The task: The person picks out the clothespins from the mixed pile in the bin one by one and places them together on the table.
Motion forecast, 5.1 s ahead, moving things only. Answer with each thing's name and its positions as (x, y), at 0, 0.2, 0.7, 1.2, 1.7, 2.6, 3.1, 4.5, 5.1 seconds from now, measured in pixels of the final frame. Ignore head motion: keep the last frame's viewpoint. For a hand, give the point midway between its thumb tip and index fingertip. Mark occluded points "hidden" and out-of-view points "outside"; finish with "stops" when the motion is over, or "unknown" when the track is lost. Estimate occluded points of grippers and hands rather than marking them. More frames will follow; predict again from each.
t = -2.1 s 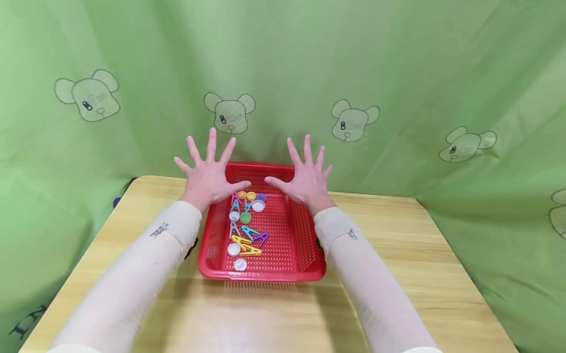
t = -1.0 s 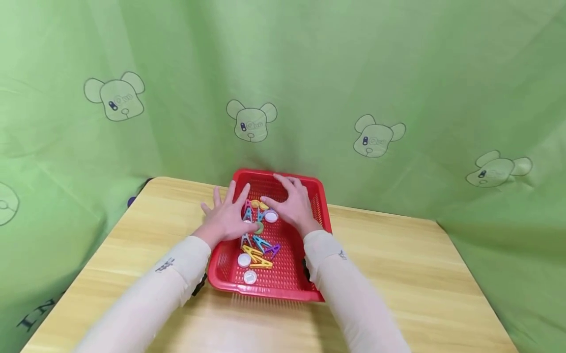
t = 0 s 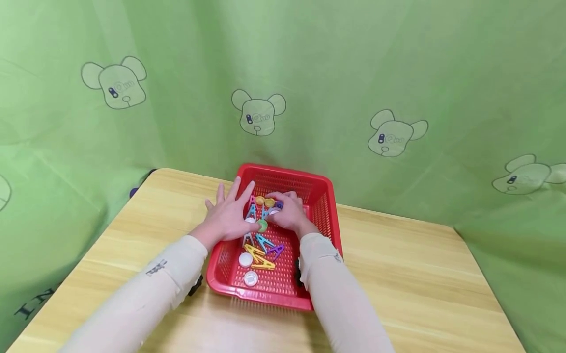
light blue clothespin: (264, 214) (264, 214) (264, 214) (265, 214) (264, 214) (266, 211) (268, 205) (307, 181) (337, 187)
right hand: (281, 206) (281, 209) (278, 212) (276, 213) (275, 214) (277, 209) (280, 205) (318, 181) (347, 186)

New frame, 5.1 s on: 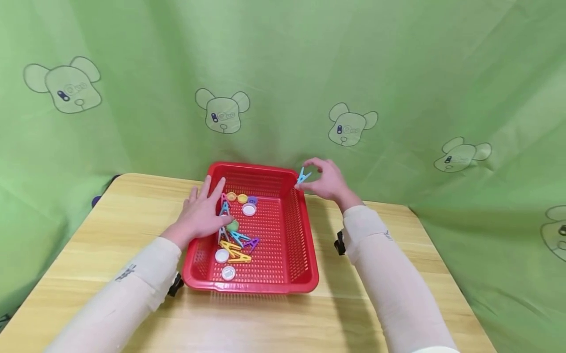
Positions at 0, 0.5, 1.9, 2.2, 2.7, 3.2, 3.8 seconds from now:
light blue clothespin: (302, 177) (320, 183) (329, 212) (328, 219) stops
right hand: (313, 177) (330, 184) (340, 212) (339, 217) (337, 219) (337, 223) (345, 226)

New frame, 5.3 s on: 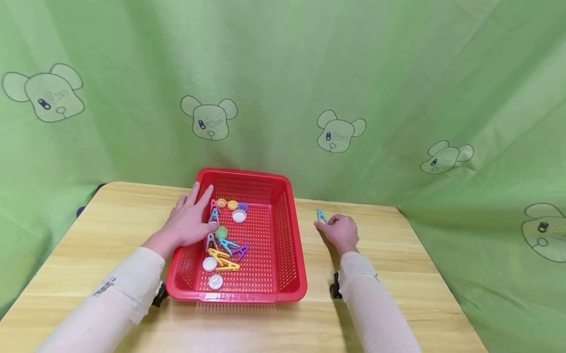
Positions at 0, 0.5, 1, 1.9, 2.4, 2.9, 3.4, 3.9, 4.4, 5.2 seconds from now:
right hand: (336, 224) (344, 211) (336, 189) (288, 166) (266, 176) (251, 186) (240, 200) (235, 210) (230, 213) (229, 217)

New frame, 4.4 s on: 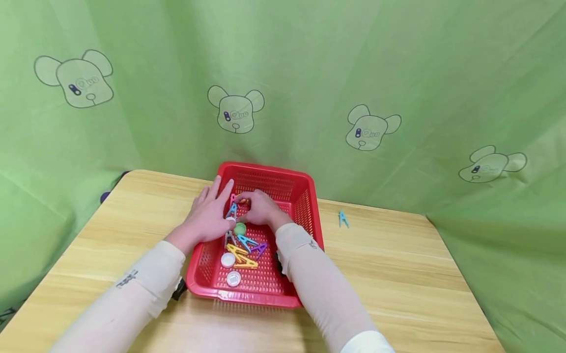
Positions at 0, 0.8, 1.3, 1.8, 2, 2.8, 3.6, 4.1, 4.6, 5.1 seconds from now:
light blue clothespin: (233, 210) (232, 212) (233, 212) (235, 212) (237, 210) (250, 198) (271, 182) (287, 179) (312, 178) (336, 181)
right hand: (250, 210) (249, 213) (249, 213) (251, 213) (254, 211) (267, 198) (286, 185) (304, 182) (328, 181) (351, 184)

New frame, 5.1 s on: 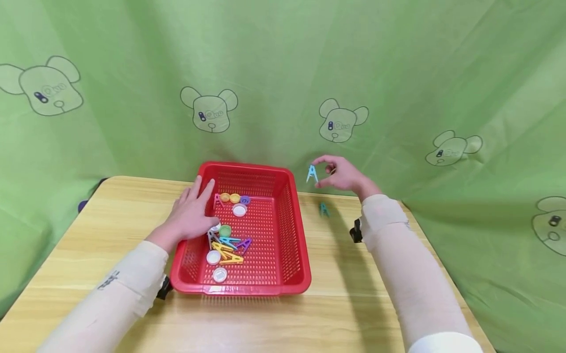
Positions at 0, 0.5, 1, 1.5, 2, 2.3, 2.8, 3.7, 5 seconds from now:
light blue clothespin: (311, 174) (330, 181) (336, 190) (341, 196) (343, 201) (342, 203) (341, 207) (339, 210) (336, 210)
right hand: (327, 176) (345, 183) (351, 191) (355, 198) (357, 201) (355, 204) (355, 207) (352, 211) (353, 189)

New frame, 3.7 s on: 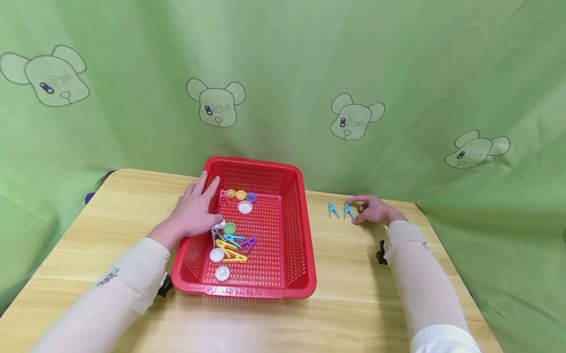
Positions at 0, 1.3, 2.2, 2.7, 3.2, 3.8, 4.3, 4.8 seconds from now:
right hand: (362, 212) (364, 190) (334, 167) (305, 159) (272, 161) (251, 169) (244, 183) (243, 196)

